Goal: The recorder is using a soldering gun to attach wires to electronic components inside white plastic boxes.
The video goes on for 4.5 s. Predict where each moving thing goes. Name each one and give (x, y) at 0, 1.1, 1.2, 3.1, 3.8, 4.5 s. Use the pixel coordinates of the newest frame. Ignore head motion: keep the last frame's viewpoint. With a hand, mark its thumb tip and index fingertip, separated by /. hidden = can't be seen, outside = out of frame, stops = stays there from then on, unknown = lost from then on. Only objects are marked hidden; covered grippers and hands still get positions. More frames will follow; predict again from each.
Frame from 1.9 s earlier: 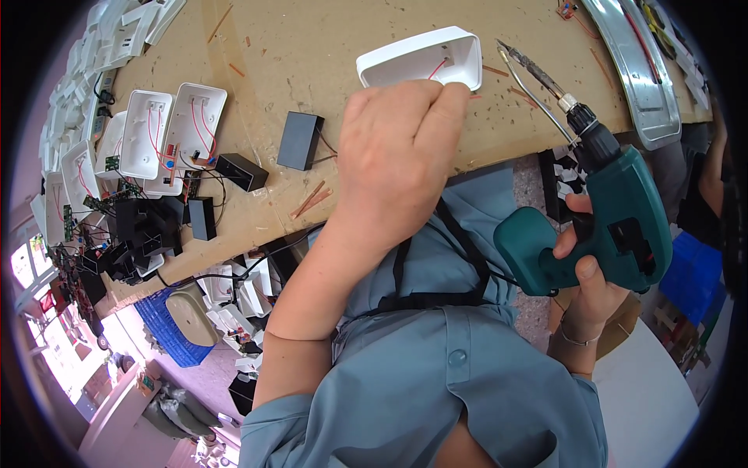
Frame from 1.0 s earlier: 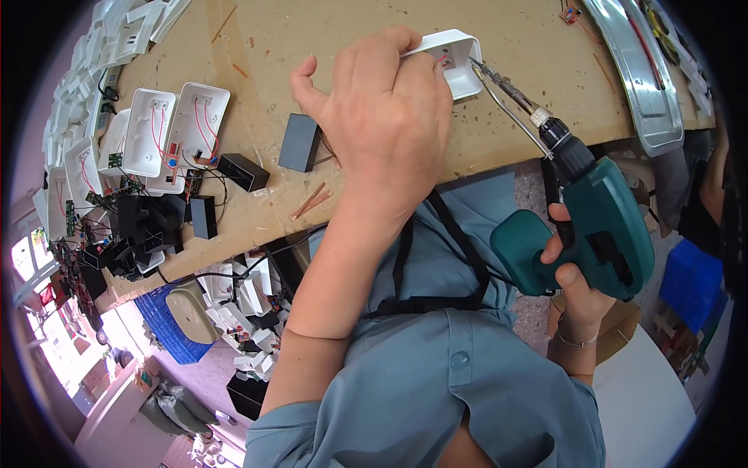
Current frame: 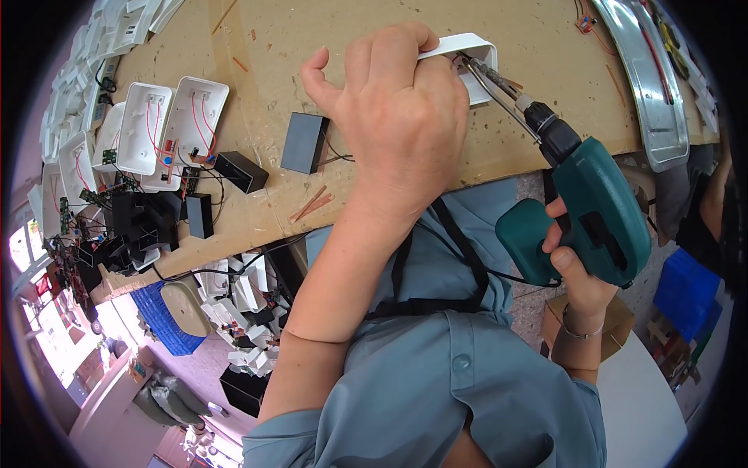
green soldering gun: (596, 208) (602, 212) (602, 212) (599, 223) (596, 215) (612, 236)
left hand: (439, 71)/(437, 64) (439, 70)/(439, 69) (439, 70)/(439, 69) (455, 85)/(449, 76) (445, 81)/(439, 75) (440, 84)/(432, 84)
right hand: (552, 249)/(568, 189) (554, 258)/(577, 189) (555, 257)/(577, 189) (555, 265)/(574, 203) (552, 258)/(572, 203) (564, 283)/(586, 212)

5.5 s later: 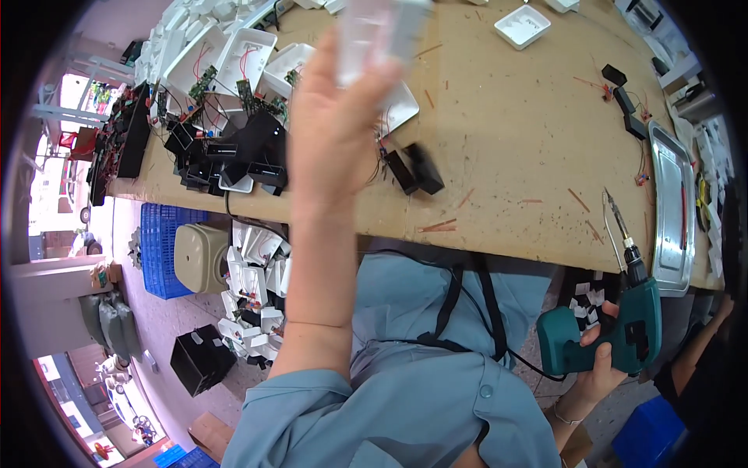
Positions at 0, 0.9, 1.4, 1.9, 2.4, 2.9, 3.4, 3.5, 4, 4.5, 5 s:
green soldering gun: (631, 322) (642, 295) (648, 299) (645, 313) (647, 319) (650, 320) (651, 338) (650, 339) (650, 329) (650, 327) (651, 314)
white plastic box: (380, 35) (385, 114) stops
black module with wired circuit board: (423, 167) hidden hidden hidden hidden (403, 177) stops
white plastic box: (522, 26) (527, 23) (560, 109) (572, 168) stops
black module with wired circuit board: (614, 75) (614, 75) (614, 75) (614, 75) (603, 72) (513, 55) (511, 61) stops
black module with wired circuit board: (624, 101) (624, 101) (624, 101) (624, 101) (615, 100) (563, 80) stops
black module with wired circuit board: (636, 126) (636, 126) (636, 126) (636, 126) (636, 126) (636, 126) (624, 119) (610, 115) (575, 141) (530, 90) (542, 88)
left hand: (383, 60)/(366, 16) (511, 17)/(500, 3) (545, 99)/(548, 84) (563, 167)/(564, 129) (598, 100)/(601, 83) (500, 90)/(487, 85) (620, 121)/(621, 104) (604, 116)/(610, 100) (585, 134)/(563, 113) (576, 123)/(573, 121) (511, 3)/outside
right hand: (607, 345)/(629, 305) (625, 317)/(637, 276) (632, 318)/(641, 281) (629, 331)/(638, 294) (633, 333)/(641, 301) (636, 335)/(645, 302) (635, 351)/(647, 321) (633, 353)/(645, 322) (632, 345)/(647, 311) (632, 342)/(646, 309) (636, 339)/(643, 295)

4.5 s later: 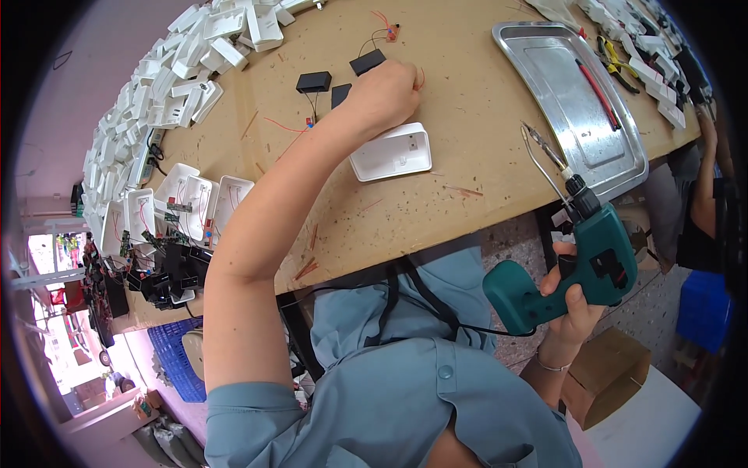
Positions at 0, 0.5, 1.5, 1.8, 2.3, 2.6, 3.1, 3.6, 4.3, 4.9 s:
green soldering gun: (600, 254) (590, 241) (496, 187) (484, 198) (486, 194) (483, 191) (509, 179) (497, 170) (553, 216) (548, 304)
white plastic box: (392, 153) (392, 153) (392, 153) (392, 153) (392, 153) (392, 153) (392, 153) (398, 167) (396, 166) (405, 166)
black module with wired circuit board: (342, 96) (302, 112) (383, 227) (379, 218) (311, 211) stops
left hand: (408, 91)/(409, 90) (241, 64)/(244, 56) (395, 215)/(406, 203) (377, 207)/(382, 197) (409, 219)/(417, 200) (406, 217)/(414, 206) (379, 185)/(380, 179) (402, 219)/(403, 213) (411, 210)/(410, 204) (400, 182)/(397, 178)
right hand: (576, 286)/(589, 234) (575, 283)/(574, 222) (509, 221)/(464, 166) (494, 234)/(453, 182) (494, 229)/(456, 181) (491, 221)/(453, 178) (519, 197)/(479, 157) (508, 184)/(466, 158) (558, 254)/(526, 194) (510, 344)/(534, 282)

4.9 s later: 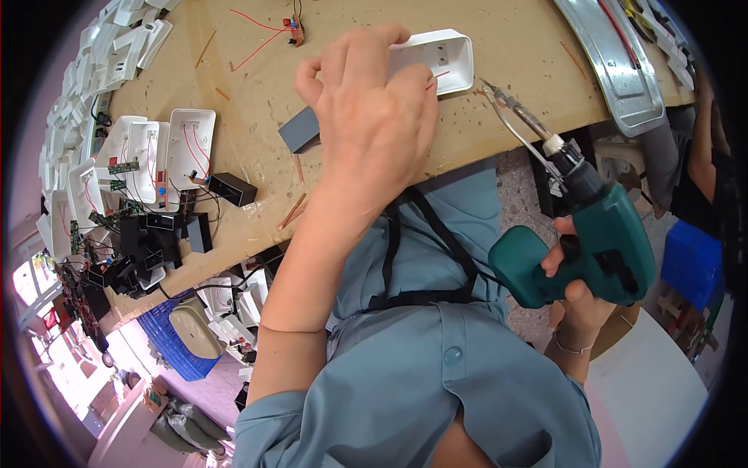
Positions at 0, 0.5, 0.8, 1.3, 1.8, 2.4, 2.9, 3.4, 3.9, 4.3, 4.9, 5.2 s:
green soldering gun: (605, 240) (583, 209) (577, 193) (577, 182) (580, 183) (579, 185) (580, 186) (580, 190) (580, 190) (592, 208) (611, 227) (611, 226)
left hand: (421, 84)/(417, 78) (432, 70)/(424, 63) (432, 70)/(424, 62) (431, 70)/(424, 65) (433, 71)/(425, 64) (433, 69)/(426, 64) (430, 70)/(424, 67) (430, 70)/(423, 66) (428, 72)/(423, 70) (432, 66)/(423, 63) (446, 106)/(432, 87) (437, 105)/(439, 92)
right hand: (575, 288)/(580, 213) (551, 251)/(565, 186) (543, 235)/(557, 175) (542, 224)/(557, 171) (540, 228)/(557, 181) (537, 234)/(561, 174) (537, 235)/(562, 173) (538, 238)/(564, 174) (539, 238)/(565, 176) (551, 256)/(574, 186) (581, 268)/(597, 196) (579, 267)/(596, 196)

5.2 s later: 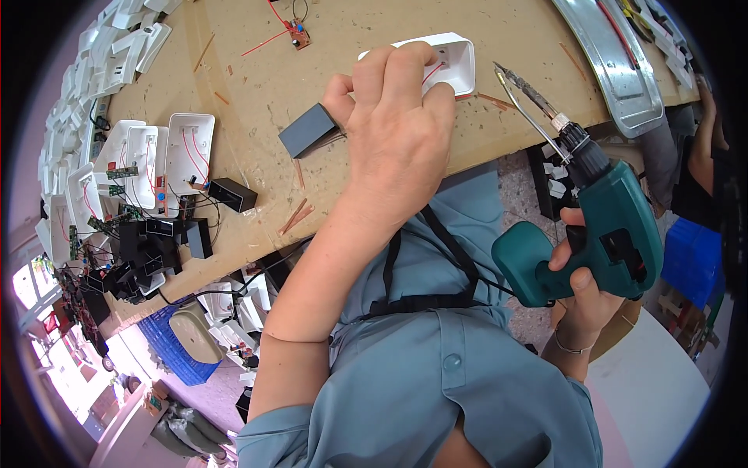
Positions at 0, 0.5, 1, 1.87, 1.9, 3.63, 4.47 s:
green soldering gun: (612, 228) (612, 228) (603, 226) (598, 223) (598, 223) (585, 179) (586, 187)
left hand: (437, 108)/(440, 95) (433, 91)/(434, 85) (428, 84)/(428, 82) (421, 80)/(420, 79) (420, 75)/(419, 74) (425, 67)/(425, 65) (425, 72)/(425, 64)
right hand: (581, 269)/(597, 198) (584, 270)/(598, 198) (571, 268)/(588, 199) (566, 266)/(581, 195) (566, 266)/(580, 194) (547, 222)/(561, 177) (545, 231)/(564, 172)

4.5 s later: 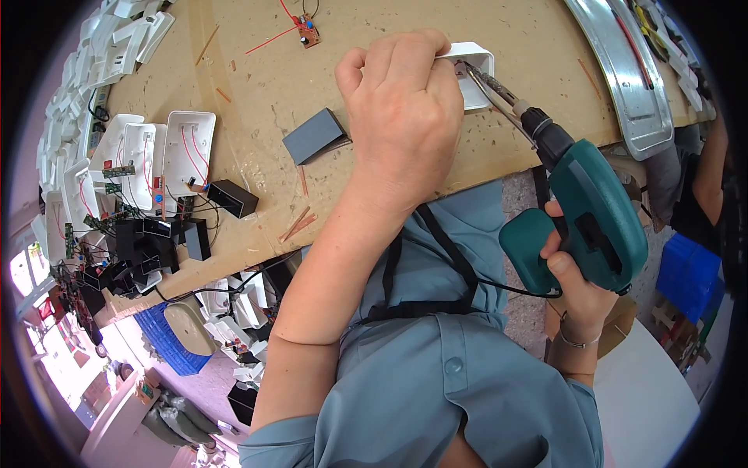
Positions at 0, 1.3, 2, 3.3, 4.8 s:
green soldering gun: (594, 212) (598, 224) (626, 235) (623, 193) (634, 219)
white plastic box: (450, 74) (446, 70) (461, 82) (181, 156) (181, 156)
left hand: (441, 81)/(441, 73) (437, 72)/(439, 63) (427, 84)/(420, 54) outside (409, 113)/(396, 75)
right hand: (549, 253)/(573, 194) (555, 270)/(579, 202) (596, 273)/(611, 207) (605, 241)/(602, 165) (619, 265)/(619, 188)

